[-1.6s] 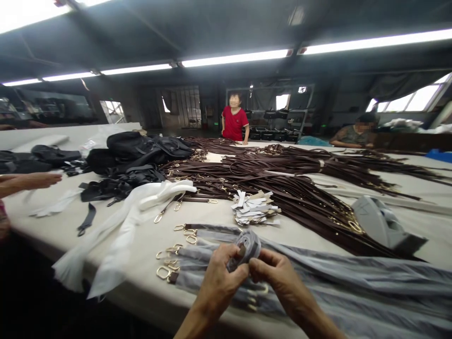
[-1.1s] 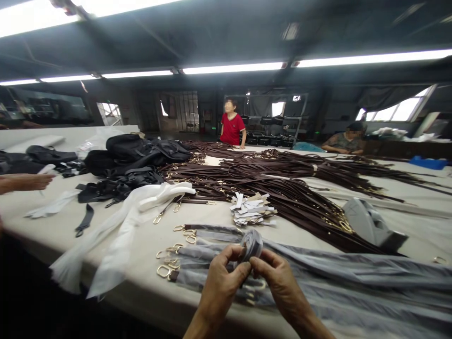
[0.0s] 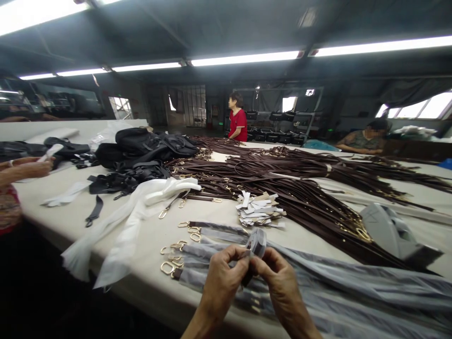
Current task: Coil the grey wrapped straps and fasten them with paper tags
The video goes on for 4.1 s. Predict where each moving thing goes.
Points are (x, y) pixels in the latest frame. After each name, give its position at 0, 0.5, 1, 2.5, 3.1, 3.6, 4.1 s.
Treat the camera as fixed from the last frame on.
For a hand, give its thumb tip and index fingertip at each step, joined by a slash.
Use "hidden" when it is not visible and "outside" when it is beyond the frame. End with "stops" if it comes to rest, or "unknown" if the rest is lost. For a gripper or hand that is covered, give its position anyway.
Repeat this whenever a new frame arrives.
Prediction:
grey wrapped strap with gold clasps: (256, 248) (257, 254) (257, 249) hidden hidden hidden (273, 245)
white and brown paper tag: (249, 253) (255, 261) (253, 253) hidden hidden hidden (274, 247)
left hand: (250, 256)/(252, 262) (256, 264)/(256, 266) (247, 258)/(255, 258) unknown
right hand: (251, 258)/(252, 258) (257, 262)/(254, 262) (255, 261)/(251, 255) (426, 231)/(424, 237) unknown

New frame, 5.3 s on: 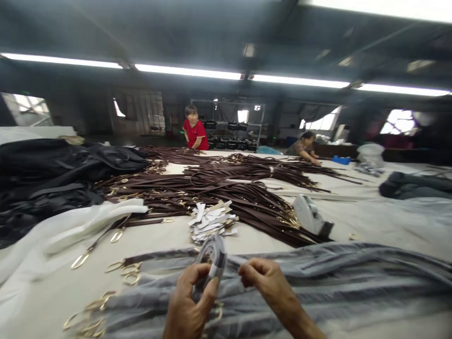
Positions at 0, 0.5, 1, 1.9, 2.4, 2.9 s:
grey wrapped strap with gold clasps: (210, 263) (258, 260) (288, 237) (330, 206) stops
grey wrapped strap with gold clasps: hidden hidden hidden (208, 286) (248, 292) (190, 338)
right hand: (236, 266)/(238, 278) (257, 265)/(259, 257) (311, 201)/(313, 200) (230, 307)/(232, 308) (288, 273)/(274, 269) outside/(206, 335)

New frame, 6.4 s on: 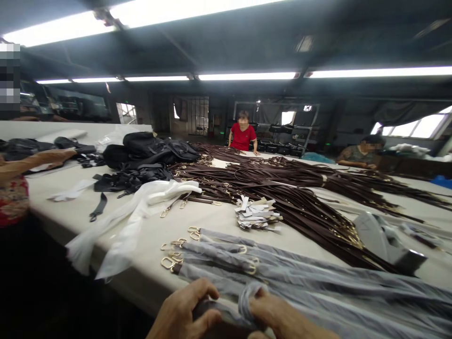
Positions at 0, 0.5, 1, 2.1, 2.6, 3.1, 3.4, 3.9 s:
grey wrapped strap with gold clasps: (249, 301) (260, 262) (250, 292) (247, 260) (265, 297) (276, 297) (277, 295) (257, 272)
right hand: outside/(245, 330) (263, 279)/(243, 260) outside/(247, 321) (240, 309)/(247, 282) (262, 294)/(261, 320) (280, 257)/(274, 290) (280, 254)/(275, 285) (263, 249)/(249, 250)

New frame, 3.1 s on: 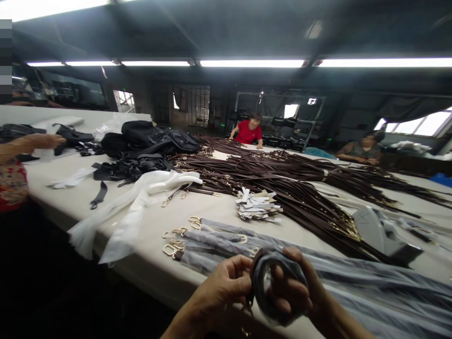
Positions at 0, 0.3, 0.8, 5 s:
grey wrapped strap with gold clasps: (278, 285) (279, 284) (258, 261) (206, 236)
left hand: (258, 281)/(256, 275) (267, 289)/(269, 274) (247, 282)/(248, 270) (202, 240)/(205, 239)
right hand: (283, 248)/(276, 279) (282, 245)/(277, 274) (265, 240)/(250, 240) (254, 210)/(259, 213)

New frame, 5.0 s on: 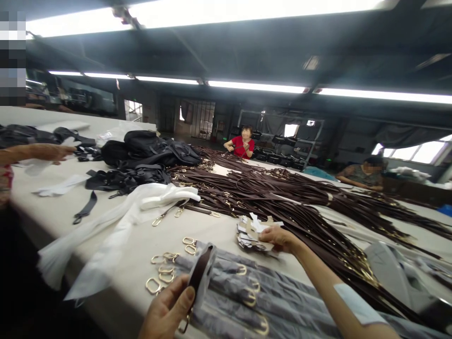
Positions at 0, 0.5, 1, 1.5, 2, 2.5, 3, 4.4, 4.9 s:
grey wrapped strap with gold clasps: (201, 276) (226, 281) (235, 286) (231, 293) (234, 291) (236, 298) (241, 291) hidden hidden
white and brown paper tag: (263, 229) (237, 282) (225, 284) (245, 309) (233, 299) (233, 307) hidden hidden hidden
left hand: (196, 283)/(200, 277) (223, 288)/(229, 283) (228, 310)/(231, 300) (228, 308)/(230, 293) (232, 315)/(233, 303) (228, 300)/(233, 305) (224, 328)/(236, 290) unknown
right hand: (257, 238)/(262, 241) (235, 289)/(240, 290) (243, 303)/(233, 285) (254, 294)/(235, 293) (235, 308)/(225, 296) (232, 315)/(230, 306) (235, 302)/(237, 321) (448, 274)/(449, 284) outside

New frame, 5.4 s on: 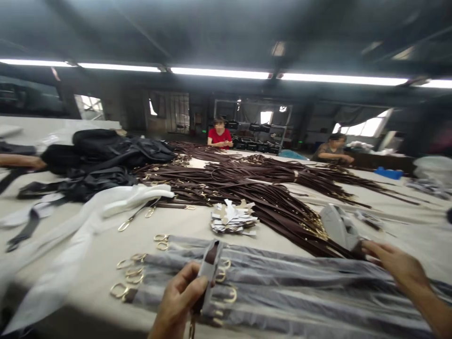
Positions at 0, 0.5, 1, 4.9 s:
grey wrapped strap with gold clasps: (208, 273) (203, 282) (199, 302) (420, 247)
white and brown paper tag: (206, 272) (209, 286) (206, 293) hidden
left hand: (210, 272)/(209, 284) (207, 294)/(210, 292) (205, 305)/(212, 309) unknown
right hand: (355, 232)/(355, 240) (208, 294)/(217, 304) (210, 289)/(226, 293) outside

